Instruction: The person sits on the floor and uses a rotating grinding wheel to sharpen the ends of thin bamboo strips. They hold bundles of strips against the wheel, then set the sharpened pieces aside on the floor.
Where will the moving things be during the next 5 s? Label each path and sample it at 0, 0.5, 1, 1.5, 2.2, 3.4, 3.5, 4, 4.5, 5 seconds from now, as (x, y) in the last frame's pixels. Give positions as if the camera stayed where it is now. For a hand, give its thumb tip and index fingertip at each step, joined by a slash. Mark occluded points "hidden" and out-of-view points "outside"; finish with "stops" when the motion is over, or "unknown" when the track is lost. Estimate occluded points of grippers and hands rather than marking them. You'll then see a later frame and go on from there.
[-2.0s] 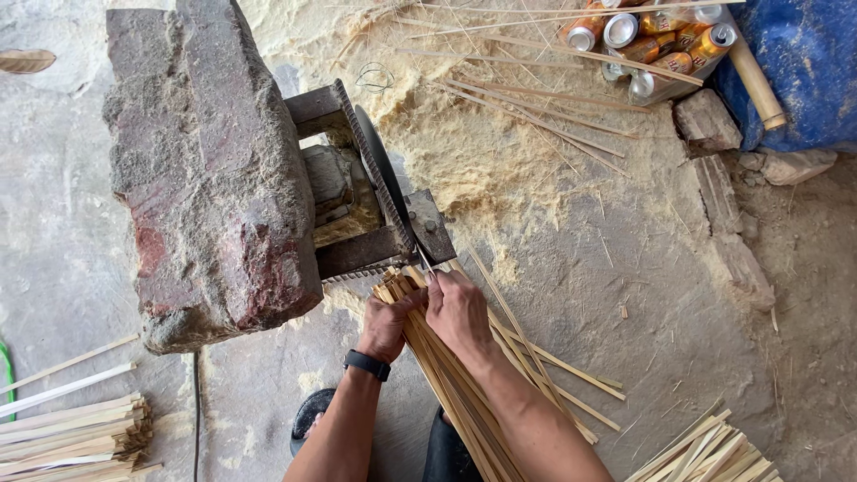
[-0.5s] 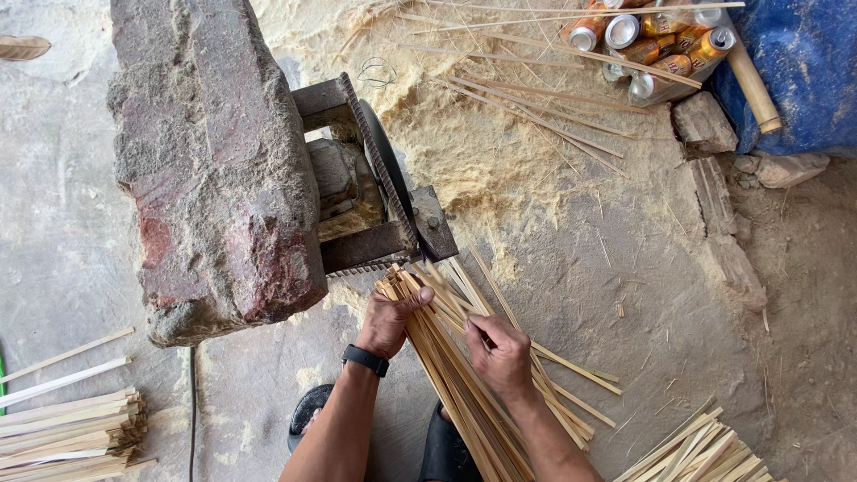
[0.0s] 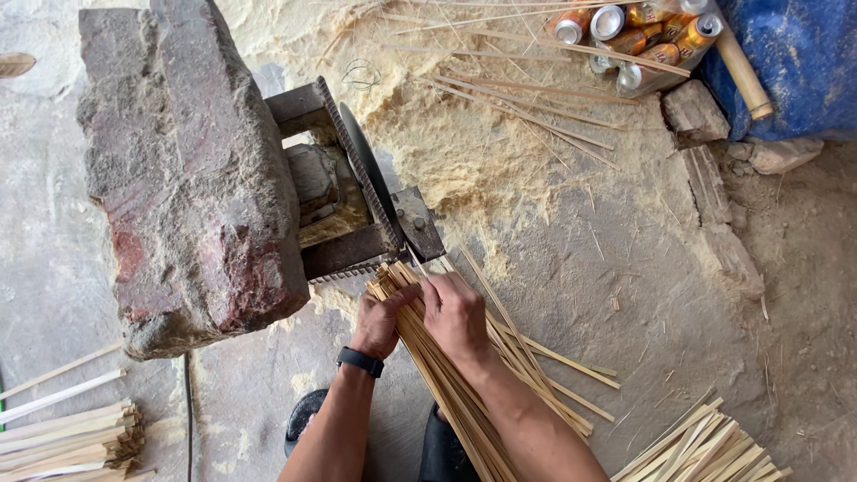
thin bamboo strip: (426, 277) (445, 301) hidden hidden hidden hidden hidden hidden hidden hidden
thin bamboo strip: hidden hidden (457, 308) (428, 275) (451, 302) hidden hidden hidden hidden hidden
thin bamboo strip: hidden hidden hidden hidden hidden (448, 301) (433, 282) hidden hidden hidden
right hand: (427, 279)/(427, 281) (450, 308)/(449, 303) (457, 311)/(464, 300) (429, 284)/(430, 275) (463, 317)/(459, 307) (452, 307)/(450, 303) (436, 289)/(437, 289) (458, 334)/(462, 317) (434, 289)/(431, 282) (466, 331)/(467, 328)

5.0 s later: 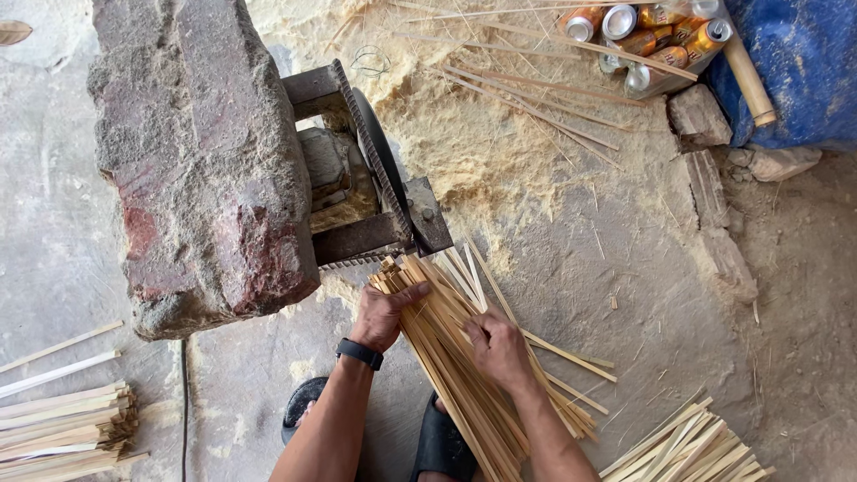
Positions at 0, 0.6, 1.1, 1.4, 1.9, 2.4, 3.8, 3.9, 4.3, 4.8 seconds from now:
bundle of bamboo strips: (447, 370) (442, 368) (444, 369) (446, 371) (445, 368) (441, 371) (597, 474) (532, 444) (442, 409) (439, 363)
thin bamboo strip: (469, 325) (452, 296) (451, 293) hidden hidden hidden hidden hidden hidden hidden
thin bamboo strip: hidden hidden hidden (460, 324) (453, 287) (433, 271) hidden hidden hidden hidden
left hand: (421, 290)/(421, 285) (413, 289)/(416, 278) (419, 285)/(415, 279) (426, 285)/(424, 280) (420, 281)/(419, 280) (411, 283)/(414, 272) outside/(632, 390) (531, 401)/(532, 343) (419, 313)/(424, 305) (422, 292)/(422, 283)
right hand: (469, 324)/(469, 322) (461, 308)/(456, 300) (456, 302)/(453, 303) (457, 312)/(455, 300) (460, 297)/(459, 283) (443, 286)/(434, 276) outside/(590, 475) outside/(535, 450) (445, 390)/(460, 355) (469, 321)/(468, 321)

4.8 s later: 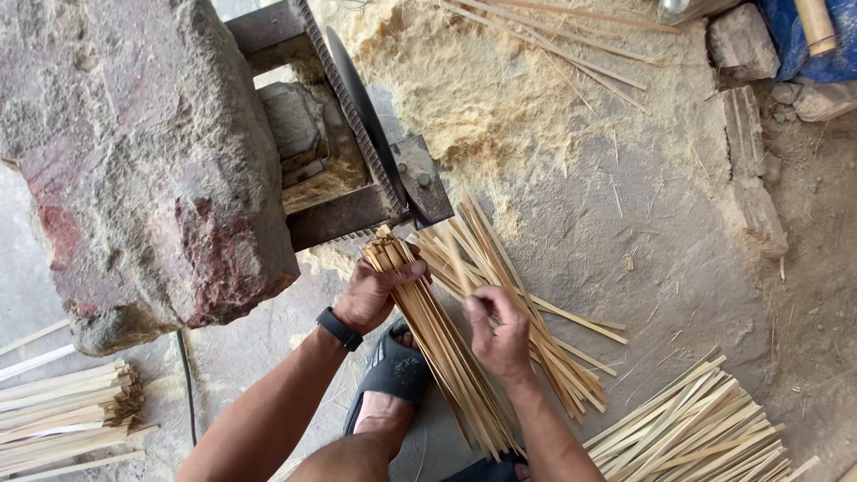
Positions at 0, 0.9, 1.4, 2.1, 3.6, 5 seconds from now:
bundle of bamboo strips: (437, 341) (427, 341) (427, 339) (431, 348) (456, 338) (434, 348)
thin bamboo strip: (469, 295) (430, 240) hidden hidden hidden hidden
left hand: (417, 268)/(417, 255) (397, 254)/(409, 248) (405, 255)/(419, 253) (412, 273)/(417, 259) (356, 290)/(314, 252) (412, 271)/(416, 255)
right hand: (469, 297)/(468, 295) (433, 248)/(431, 241) (399, 311)/(412, 295) (442, 313)/(451, 285) (429, 322)/(439, 300) (431, 246)/(431, 252)

